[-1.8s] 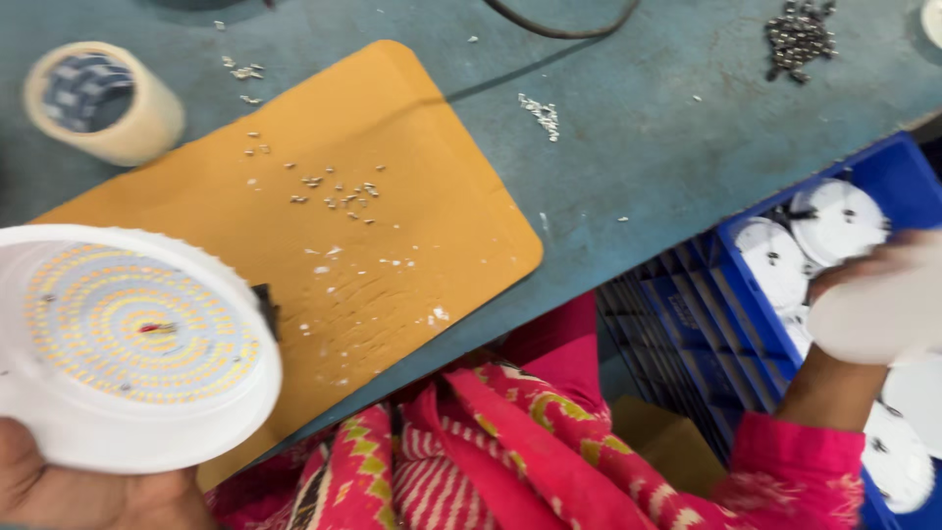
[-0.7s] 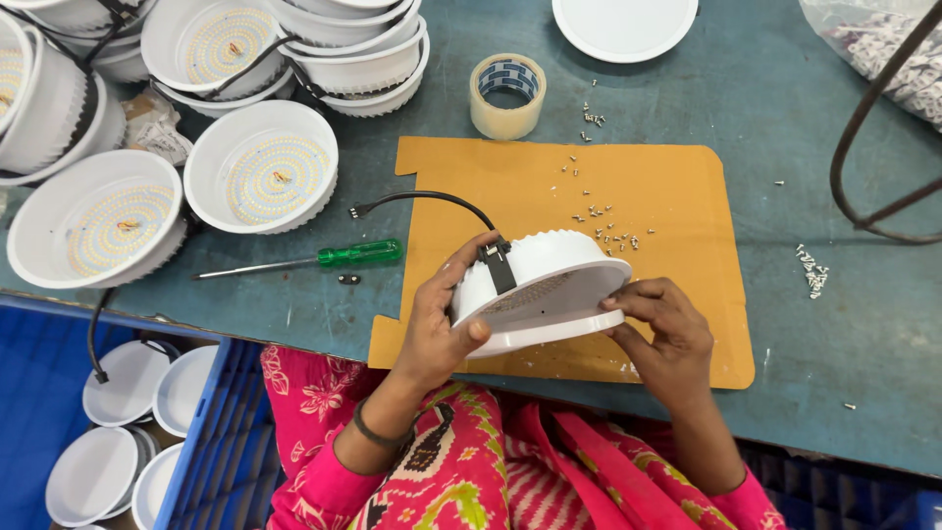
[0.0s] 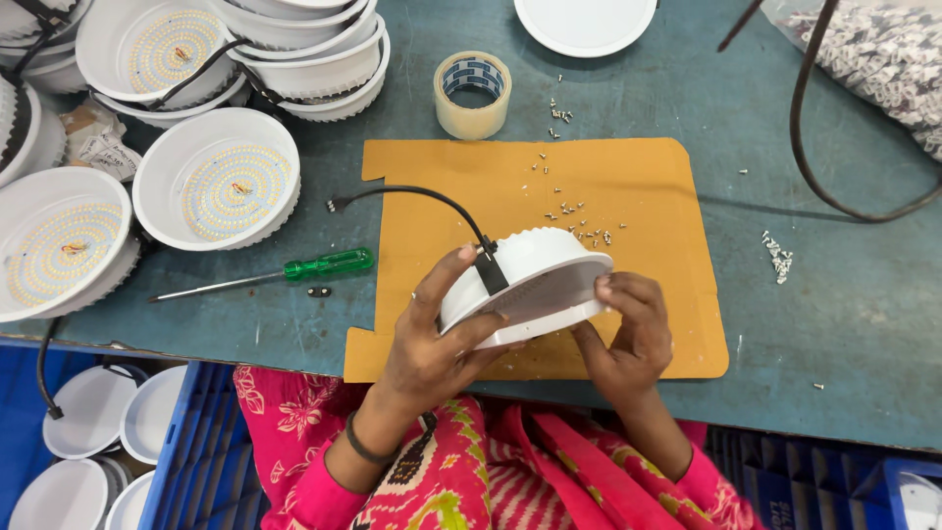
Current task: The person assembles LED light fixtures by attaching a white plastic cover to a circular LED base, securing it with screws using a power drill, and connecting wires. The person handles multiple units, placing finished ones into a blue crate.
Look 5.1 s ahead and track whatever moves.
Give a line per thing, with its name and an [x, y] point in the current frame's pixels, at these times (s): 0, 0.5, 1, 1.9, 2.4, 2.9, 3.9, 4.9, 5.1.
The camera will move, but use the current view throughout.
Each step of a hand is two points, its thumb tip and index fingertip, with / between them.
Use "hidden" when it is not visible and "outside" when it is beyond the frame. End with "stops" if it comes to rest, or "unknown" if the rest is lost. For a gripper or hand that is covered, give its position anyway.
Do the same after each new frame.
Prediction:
white round LED housing with black cable: [523, 280] [540, 268] [521, 255] [500, 232] [526, 202] [526, 275] [475, 171] [480, 173] [490, 174]
white plastic diffuser disc: [542, 317] [539, 301] [521, 255] [500, 232] [521, 241] [502, 212] [475, 171] [480, 173] [490, 174]
left hand: [518, 342]/[502, 314] [535, 302]/[480, 218] [507, 239]/[469, 173] [475, 211]/[456, 186] [486, 223]/[453, 118] [490, 277]/[476, 233] [474, 146]/[449, 135] [490, 150]/[452, 119] [503, 150]/[466, 118]
right hand: [566, 317]/[597, 290] [584, 291]/[619, 258] [566, 256]/[588, 212] [513, 278]/[536, 211] [551, 223]/[597, 117] [542, 270]/[540, 225] [466, 315]/[442, 243] [503, 298]/[482, 246] [508, 297]/[486, 247]

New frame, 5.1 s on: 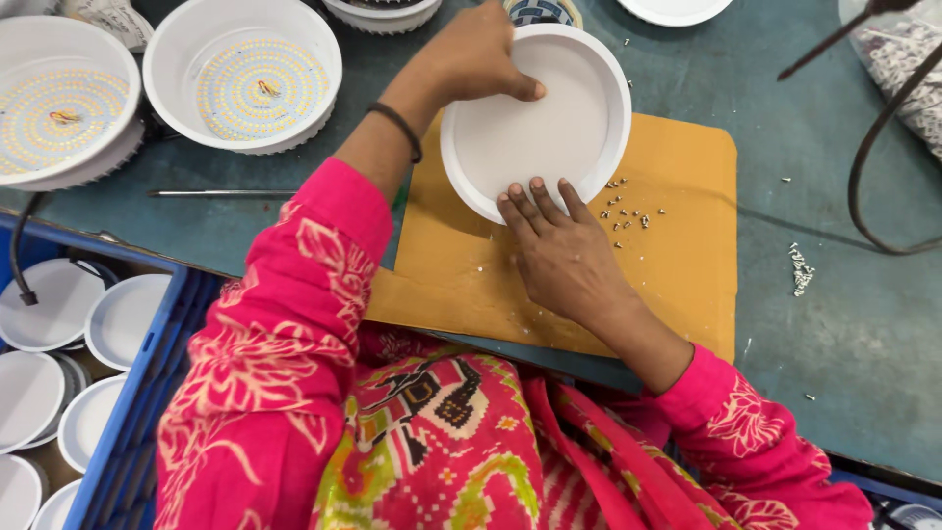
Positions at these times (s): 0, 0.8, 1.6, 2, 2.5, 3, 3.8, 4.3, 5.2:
white round LED housing with black cable: [536, 122] [538, 248] [515, 247] [520, 251] [538, 257] [557, 251] [522, 232] outside [609, 472]
left hand: [557, 98]/[523, 56] [523, 253]/[546, 200] [497, 249]/[492, 174] [507, 265]/[513, 184] [526, 259]/[549, 200] [527, 254]/[579, 179] [504, 244]/[525, 148] [645, 515]/[715, 475] [578, 456]/[630, 422]
right hand: [525, 255]/[514, 199] [546, 305]/[568, 242] [543, 285]/[551, 210] [536, 253]/[544, 213] [557, 255]/[573, 224] [569, 246]/[584, 204] [561, 240]/[553, 188] [667, 529]/[708, 510] [608, 474]/[643, 445]

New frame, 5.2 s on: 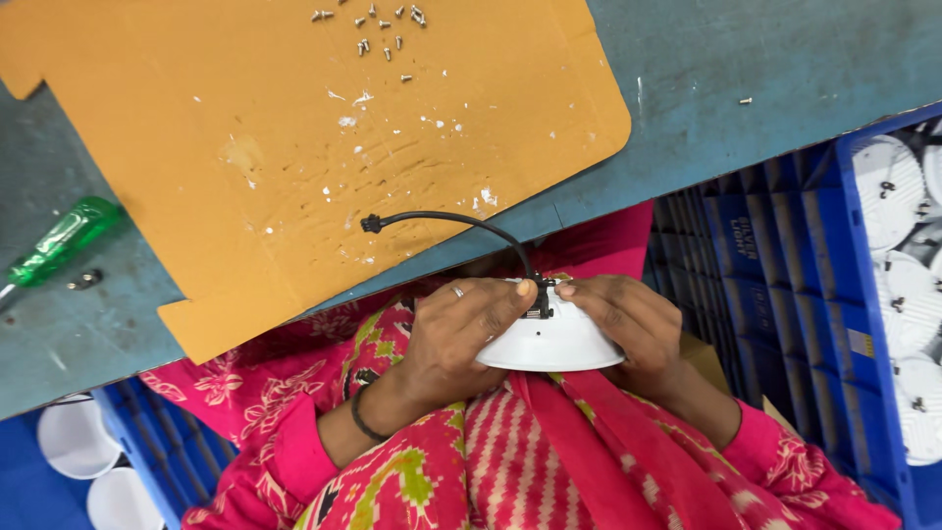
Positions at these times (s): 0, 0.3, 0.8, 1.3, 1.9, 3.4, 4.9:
white round LED housing with black cable: [548, 333] [545, 333] [550, 332] [561, 328] [314, 197] [364, 146] [317, 133]
left hand: [521, 327]/[533, 280] [516, 328]/[529, 283] [515, 331]/[534, 280] [529, 331]/[550, 286] [294, 226]/[239, 153] [358, 175]/[355, 130] [310, 165]/[278, 36]
right hand: [555, 329]/[569, 287] [555, 328]/[565, 289] [563, 330]/[567, 289] [578, 326]/[580, 274] [344, 167]/[308, 115] [381, 151]/[330, 81] outside

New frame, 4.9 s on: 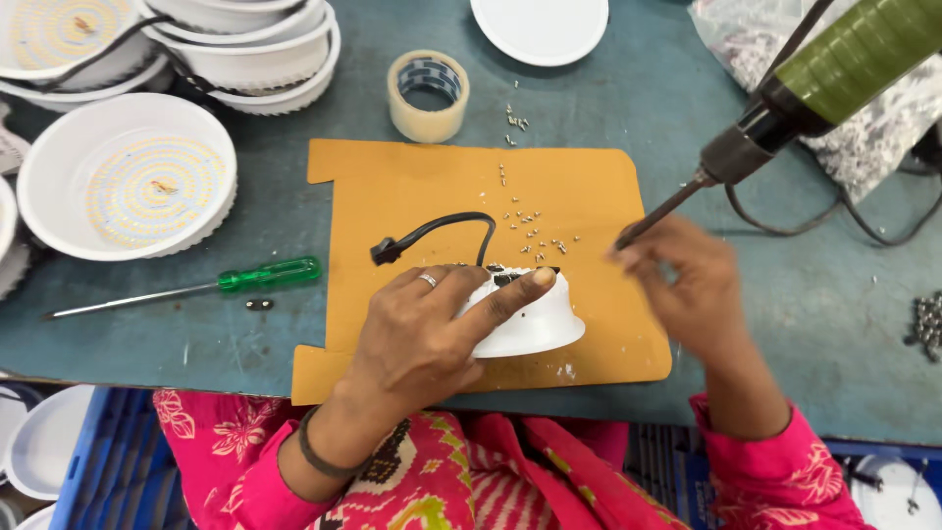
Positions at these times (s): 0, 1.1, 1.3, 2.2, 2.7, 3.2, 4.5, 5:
white round LED housing with black cable: [515, 312] [490, 314] [485, 294] [494, 305] [492, 302] stops
green electric screwdriver: [846, 71] [846, 71] [846, 71] [846, 71] [846, 71] [846, 71] outside outside
small silver screw: hidden hidden hidden hidden hidden [519, 291] [489, 289] [489, 291]
left hand: [481, 321]/[543, 269] [451, 326]/[488, 270] [450, 308]/[487, 237] [471, 314]/[530, 251] [477, 306]/[529, 243] [477, 303]/[527, 237] [451, 310]/[493, 237] [441, 312]/[495, 245]
right hand: [629, 250]/[630, 245] [550, 270]/[553, 264] [559, 264]/[562, 255] [534, 299]/[521, 290] [535, 295]/[518, 286] [536, 294]/[519, 277] outside outside

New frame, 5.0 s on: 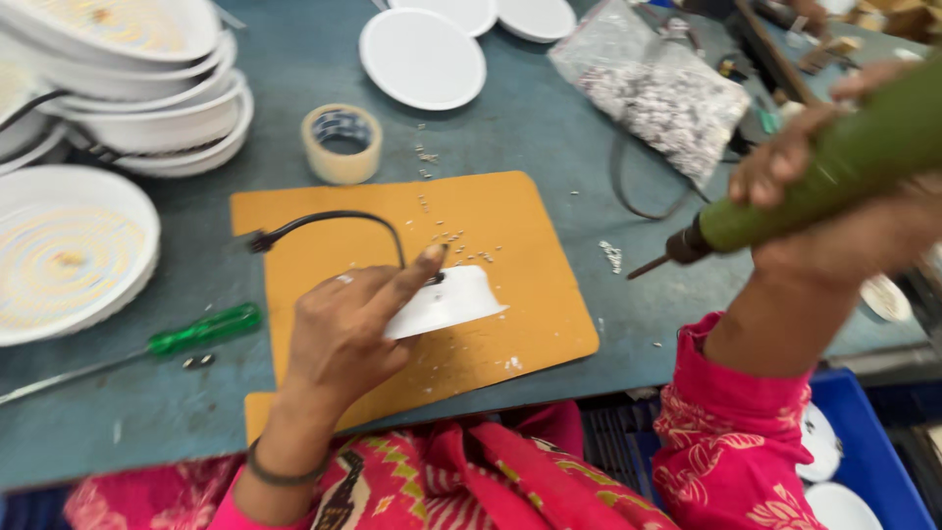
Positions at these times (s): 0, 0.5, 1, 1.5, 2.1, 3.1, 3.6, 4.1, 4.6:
white round LED housing with black cable: [439, 302] [445, 305] [449, 306] [449, 306] [449, 305] [446, 303] [440, 294] [414, 294] [435, 269]
green electric screwdriver: [832, 169] [659, 247] [623, 234] [625, 238] [617, 243] [653, 234] [548, 224] [669, 73] [631, 34]
small silver screw: [437, 294] [456, 300] [455, 301] hidden hidden hidden hidden hidden hidden
left hand: [396, 325]/[437, 250] [417, 313]/[459, 252] [416, 320]/[463, 256] [423, 321]/[464, 254] [424, 318]/[468, 251] [431, 310]/[468, 246] [417, 304]/[448, 233] [395, 318]/[373, 248] [375, 307]/[346, 276]
right hand: [921, 173]/[847, 116] [831, 219]/[823, 233] [820, 171]/[799, 191] [838, 163]/[805, 204] [807, 181]/[800, 216] [738, 213]/[778, 233] [735, 191]/[757, 231] [788, 49]/[673, 57] [495, 306]/[536, 232]

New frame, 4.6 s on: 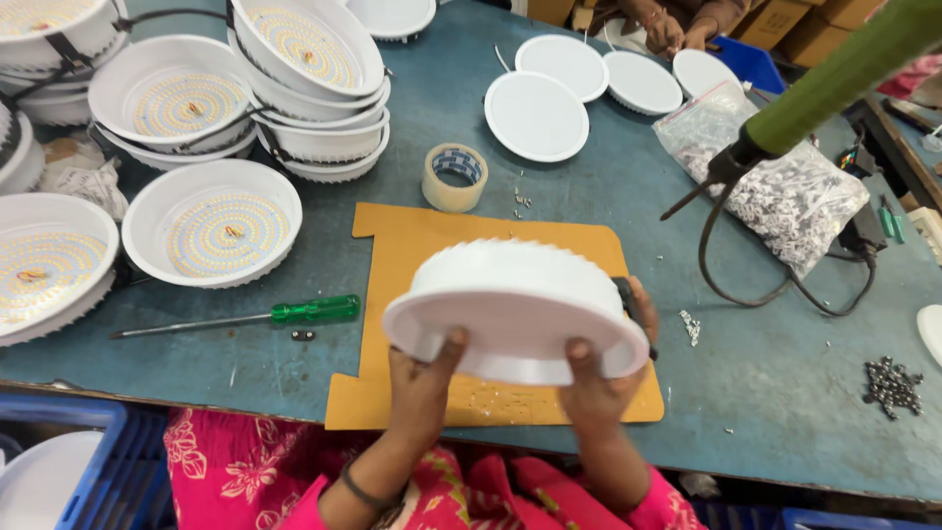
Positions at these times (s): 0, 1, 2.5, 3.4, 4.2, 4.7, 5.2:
white round LED housing with black cable: [515, 302] [504, 367] [508, 386] [520, 367] [525, 364] [533, 368] [518, 366]
green electric screwdriver: [839, 81] [839, 81] [839, 81] [839, 81] [839, 81] [797, 127] [762, 167]
small silver screw: hidden hidden hidden hidden [541, 361] [529, 365] [507, 364]
left hand: [455, 325]/[433, 292] [494, 379]/[501, 321] [485, 412]/[529, 352] [501, 376]/[555, 309] [514, 374]/[555, 304] [495, 384]/[546, 310] [471, 385]/[524, 309]
right hand: [566, 347]/[618, 286] [507, 416]/[522, 334] [649, 312]/[654, 309] [548, 365]/[547, 356] [554, 359]/[547, 348] unknown

